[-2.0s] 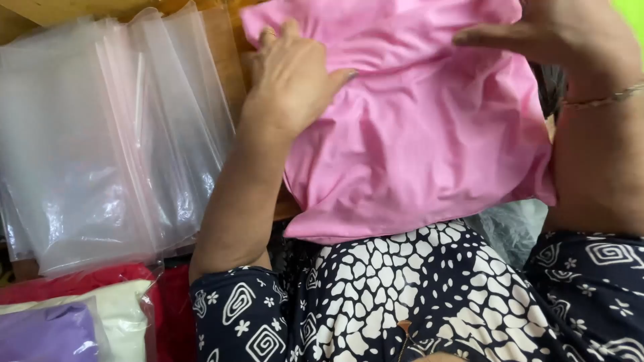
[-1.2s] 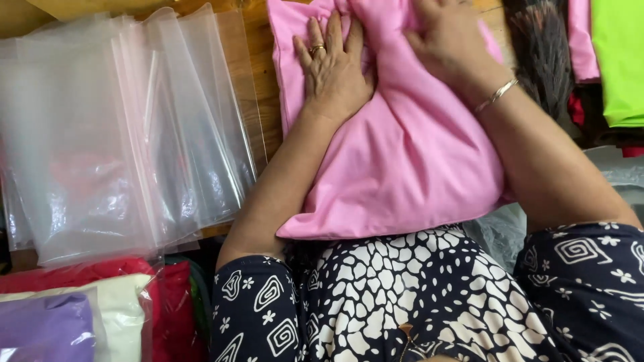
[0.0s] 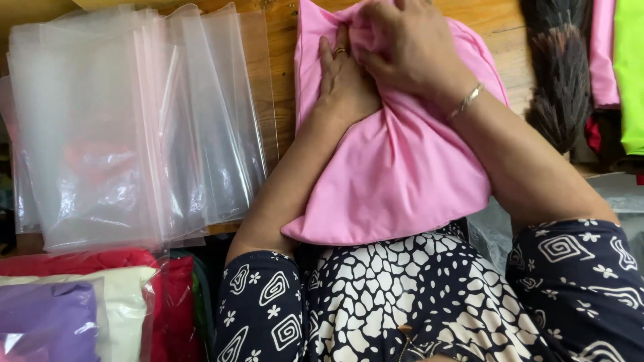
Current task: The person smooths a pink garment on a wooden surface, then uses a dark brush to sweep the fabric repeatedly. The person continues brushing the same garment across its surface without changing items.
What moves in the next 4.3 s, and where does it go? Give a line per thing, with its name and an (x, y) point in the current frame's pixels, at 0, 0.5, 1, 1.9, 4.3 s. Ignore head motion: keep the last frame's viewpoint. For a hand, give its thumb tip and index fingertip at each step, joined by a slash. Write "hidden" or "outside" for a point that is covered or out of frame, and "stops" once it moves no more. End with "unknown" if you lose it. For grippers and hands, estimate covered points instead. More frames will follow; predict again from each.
pink fabric cushion: (392, 121) (394, 116) (414, 112) (427, 113) (437, 109)
left hand: (383, 80)/(378, 36) (386, 56)/(337, 8) (369, 52)/(345, 34) (389, 69)/(360, 24) (420, 50)/(382, 24)
right hand: (371, 56)/(368, 30) (409, 36)/(417, 36) unknown

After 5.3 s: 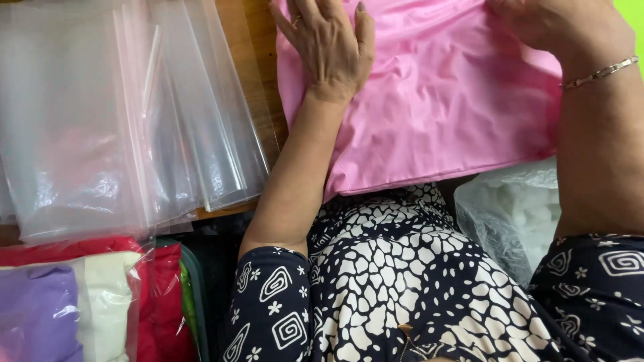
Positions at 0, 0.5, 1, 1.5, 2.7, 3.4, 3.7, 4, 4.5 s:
pink fabric cushion: (428, 85) (418, 83) (426, 76) (426, 78) (417, 84) (411, 81) (407, 71) (415, 84) (409, 81)
left hand: (361, 6)/outside (374, 37)/(379, 37) (387, 42)/outside (376, 57)/(367, 79) (405, 113)/(389, 98) (375, 133)/(351, 71) (397, 143)/(390, 101) (381, 151)/(358, 152) (404, 93)/(374, 11)
right hand: (481, 9)/(500, 13) (419, 40)/(420, 36) (379, 120)/(386, 71) (478, 37)/(466, 47) (473, 130)/(468, 100) (481, 118)/(500, 75) (398, 142)/(392, 115) (412, 145)/(421, 143) (429, 100)/(434, 3)

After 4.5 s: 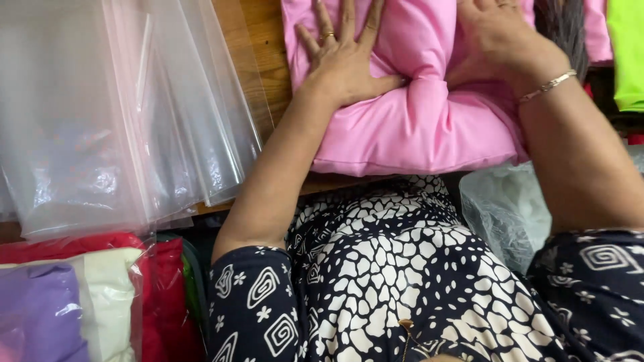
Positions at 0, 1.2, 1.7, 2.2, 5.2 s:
pink fabric cushion: (415, 70) (406, 109) (422, 67) (410, 93) (405, 69)
left hand: (409, 82)/outside (383, 53)/(375, 17) (310, 16)/outside (323, 118)/(297, 95) (377, 43)/outside

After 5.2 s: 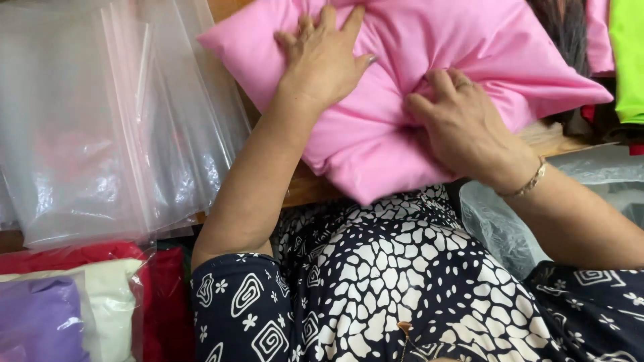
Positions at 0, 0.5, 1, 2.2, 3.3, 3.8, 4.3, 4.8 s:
pink fabric cushion: (402, 80) (428, 96) (414, 82) (402, 79) (394, 111) (385, 110) (400, 100) (395, 98)
left hand: (375, 55)/(359, 5) (386, 127)/(372, 26) (403, 66)/(319, 22) (365, 36)/(348, 16) (373, 41)/(325, 14) (361, 61)/(338, 34) (350, 26)/outside (372, 38)/outside
right hand: (416, 117)/(415, 111) (484, 103)/(482, 57) (441, 55)/outside unknown

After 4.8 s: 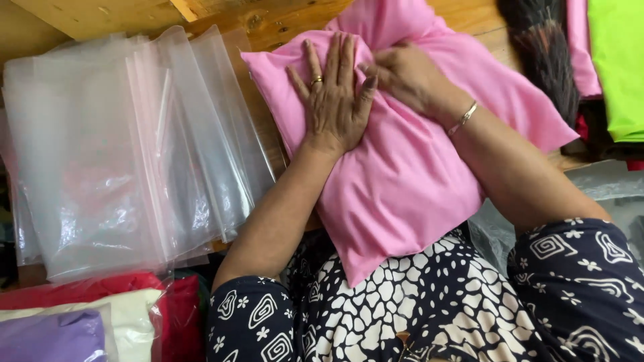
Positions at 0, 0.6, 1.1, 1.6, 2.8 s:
pink fabric cushion: (397, 131) (394, 131) (403, 122) (406, 114) (416, 98)
left hand: (374, 80)/(349, 40) (368, 88)/(352, 78) (352, 70)/(338, 67) (357, 42)/(330, 49) (417, 74)/(406, 46)
right hand: (361, 61)/(377, 77) (364, 56)/(371, 65) (484, 62)/(487, 48) (409, 95)/(436, 46) (448, 93)/(475, 79)

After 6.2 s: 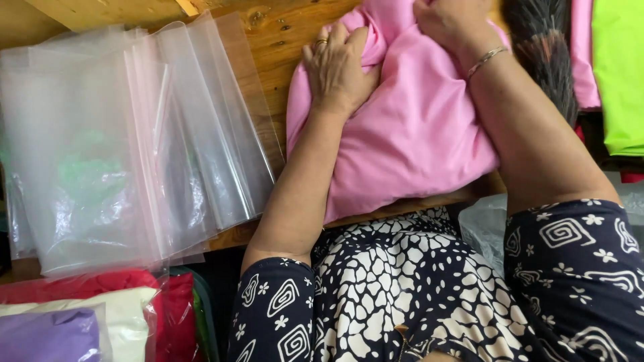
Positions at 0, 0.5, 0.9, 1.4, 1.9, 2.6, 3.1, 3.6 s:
pink fabric cushion: (394, 106) (404, 103) (408, 105) (420, 110) (423, 120) (429, 129) (423, 124) (427, 121)
left hand: (380, 65)/(363, 39) (381, 54)/(355, 31) (377, 50)/(338, 7) (415, 82)/(388, 39) (410, 81)/(385, 32) (397, 144)/(365, 122) (395, 148)/(377, 132) (406, 173)/(389, 145)
right hand: (419, 7)/(429, 15) (435, 22)/(440, 8) (445, 42)/(452, 23) (423, 113)/(444, 59) (444, 121)/(470, 65) (456, 184)/(488, 161) (471, 147)/(486, 140) (447, 166)/(449, 134)

